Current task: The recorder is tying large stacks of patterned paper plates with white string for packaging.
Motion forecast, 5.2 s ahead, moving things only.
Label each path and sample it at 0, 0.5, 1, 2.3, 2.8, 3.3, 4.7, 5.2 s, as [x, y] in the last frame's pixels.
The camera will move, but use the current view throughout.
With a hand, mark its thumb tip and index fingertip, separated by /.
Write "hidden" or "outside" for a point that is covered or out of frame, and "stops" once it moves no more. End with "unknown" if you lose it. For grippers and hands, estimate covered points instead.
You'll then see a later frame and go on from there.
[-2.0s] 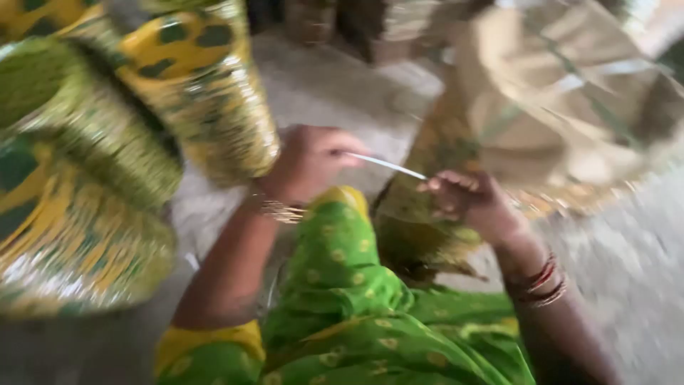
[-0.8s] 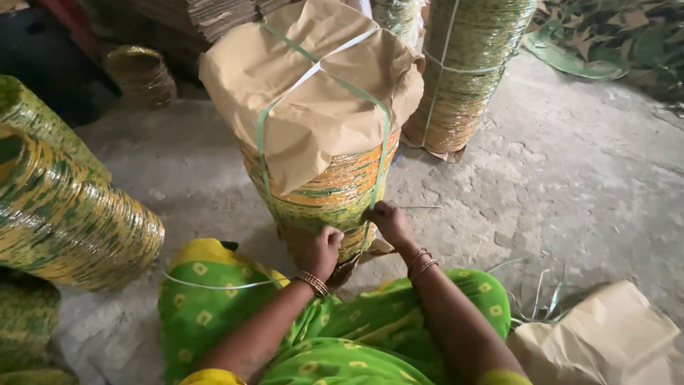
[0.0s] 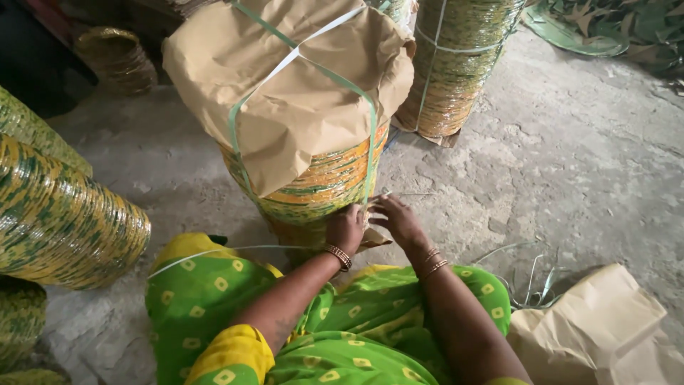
white plastic string: [283, 247] [260, 259] [239, 260] [234, 258] [214, 271] [235, 265] [257, 251] [256, 247]
left hand: [363, 211]/[360, 213] [357, 220]/[357, 216] [355, 215]/[359, 219] [354, 222]/[351, 223] [342, 229]/[342, 230] [359, 238]/[365, 228] [367, 230]/[366, 228] [357, 229]/[358, 228]
right hand: [381, 197]/[373, 202] [365, 222]/[360, 223] [362, 224]/[349, 211] [387, 182]/[384, 187] [395, 183]/[389, 187] [370, 225]/[365, 227] [376, 232]/[370, 230] [390, 207]/[387, 208]

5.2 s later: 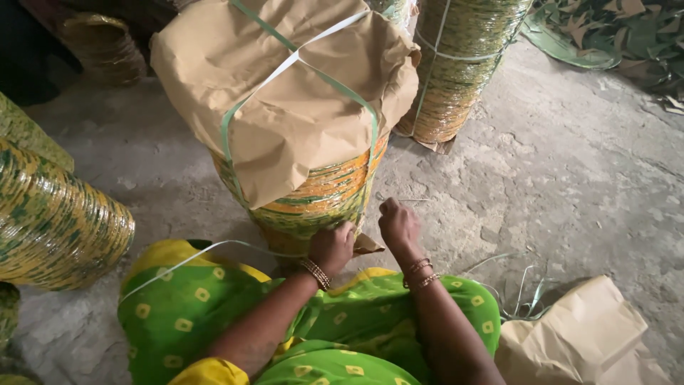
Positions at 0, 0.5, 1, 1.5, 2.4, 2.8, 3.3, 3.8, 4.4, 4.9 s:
stack of yellow-green plates capped with brown paper: [293, 137] [293, 137] [291, 140] [319, 118] [353, 128] [338, 137] stops
white plastic string: [251, 246] [203, 249] [302, 237] [325, 220] [246, 222] [251, 237] [236, 251] [250, 256] [332, 231] [202, 291]
left hand: [354, 231]/[355, 229] [330, 240]/[329, 238] [274, 252]/[273, 252] [364, 262]/[360, 262] [332, 240]/[332, 239] [334, 260]/[333, 259] [322, 250]/[322, 250] [328, 238]/[327, 242] [324, 234]/[323, 229] [381, 237]/[376, 227]
right hand: [387, 210]/[384, 211] [374, 198]/[374, 197] [336, 102]/[388, 73] [406, 37]/[397, 6] [476, 116]/[468, 106] [379, 222]/[385, 216] [379, 228]/[377, 223] [378, 246]/[376, 236] [359, 250]/[364, 228] [371, 248]/[371, 226]

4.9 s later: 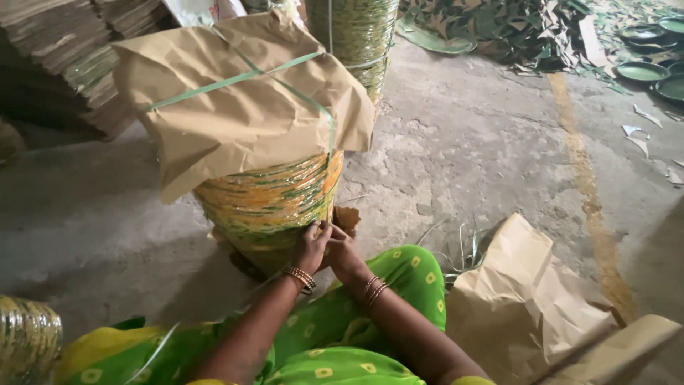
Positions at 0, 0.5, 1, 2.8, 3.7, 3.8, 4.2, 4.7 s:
stack of yellow-green plates capped with brown paper: [262, 150] [262, 150] [262, 150] [262, 150] [264, 141] [256, 139] [268, 128] [260, 125]
white plastic string: [166, 338] [269, 261] [248, 271] [187, 303] [223, 268] [252, 251] [288, 246] [260, 268]
left hand: [330, 228]/[323, 222] [330, 210]/[335, 219] [325, 218]/[323, 203] outside/[50, 373] [200, 291]/[219, 278] [259, 284]/[271, 275] [320, 292]/[320, 298] [243, 303]/[248, 307]
right hand: [323, 239]/[318, 220] [337, 226]/[327, 220] [332, 213]/[324, 208] outside [278, 137]/[291, 113] [289, 99]/[304, 90] [326, 67]/[332, 72] [311, 70]/[319, 78]

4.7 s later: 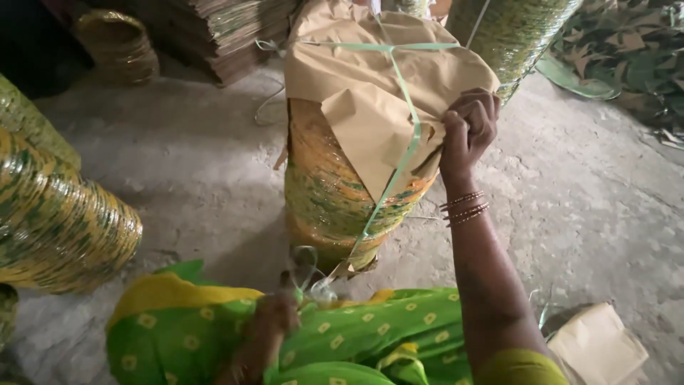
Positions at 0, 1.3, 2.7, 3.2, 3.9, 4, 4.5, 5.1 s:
stack of yellow-green plates capped with brown paper: [366, 144] [366, 156] [366, 156] [366, 156] [360, 159] [364, 155] [415, 153] [386, 148]
white plastic string: [315, 280] [310, 246] [355, 287] [227, 330] [262, 283] [266, 273] [354, 289] [302, 279]
left hand: [290, 309]/[293, 315] [246, 211]/[250, 211] [339, 294]/[349, 278] [91, 374]/[111, 365] [75, 341]/[91, 333] [148, 328]/[157, 324] [295, 344]/[298, 340] [205, 348]/[211, 363]
right hand: [450, 117]/[455, 126] [366, 259]/[361, 257] [354, 313]/[353, 306] [399, 190]/[400, 152] [266, 128]/[294, 114] [313, 120]/[336, 103] [501, 116]/[508, 132] [432, 114]/[445, 127]

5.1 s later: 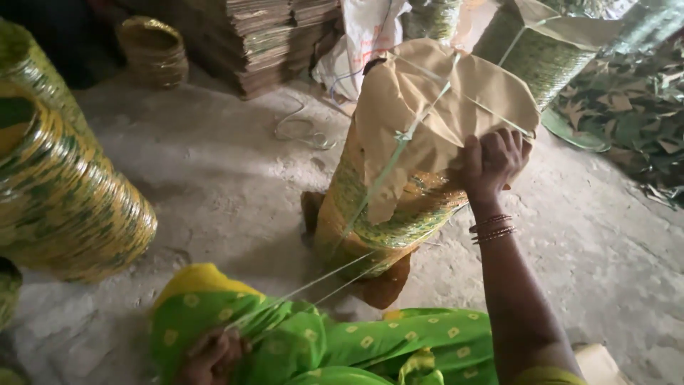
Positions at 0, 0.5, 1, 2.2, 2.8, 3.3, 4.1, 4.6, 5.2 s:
white plastic string: [321, 283] [307, 314] [337, 314] [297, 244] [316, 206] [317, 199] [326, 206] [324, 214] [287, 254]
left hand: [222, 342]/[226, 358] [235, 364]/[246, 374] [227, 363]/[239, 359] [197, 206]/[203, 211] [237, 139]/[241, 139] [242, 128]/[244, 128] [259, 143]/[263, 149] [251, 155]/[259, 163] [260, 278]/[266, 286]
right hand: [470, 138]/[480, 150] [477, 172]/[528, 162] outside [358, 240]/[353, 228] [369, 252]/[363, 235] [372, 242]/[368, 231] [381, 249]/[375, 243] [354, 261]/[366, 258] [283, 231]/[271, 241]

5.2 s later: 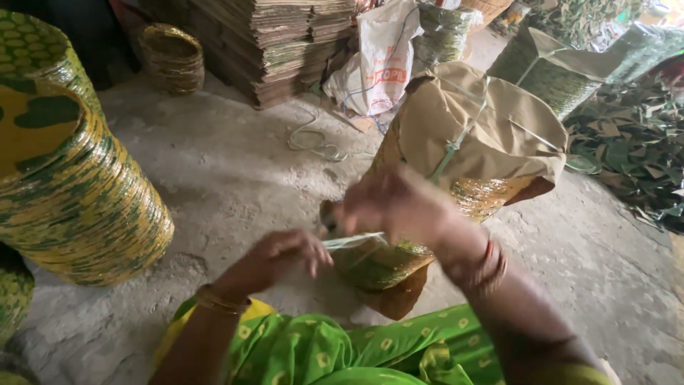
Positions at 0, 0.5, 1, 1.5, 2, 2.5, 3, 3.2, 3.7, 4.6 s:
stack of yellow-green plates capped with brown paper: [454, 171] [449, 171] [433, 173] [380, 163] [368, 161] [378, 171] [370, 161] stops
white plastic string: [351, 242] [339, 224] [343, 249] [384, 280] [366, 286] [353, 284] [296, 295] [293, 296] [287, 300] [302, 243]
left hand: [320, 264]/[323, 273] [227, 186]/[244, 188] [292, 225]/[300, 233] [394, 346]/[387, 345] [361, 363]/[361, 362] [270, 319]/[288, 331] [173, 331]/[186, 334] [177, 333]/[188, 337] [181, 331]/[198, 329] [312, 240]/[314, 241]
right hand: [355, 218]/[343, 227] [404, 91]/[415, 87] [388, 180]/[399, 159] [427, 147]/[433, 148] [407, 148]/[420, 150] [432, 161]/[440, 165] [359, 246]/[360, 219] [336, 232]/[338, 204] [341, 223]/[346, 206] [327, 245]/[325, 242]

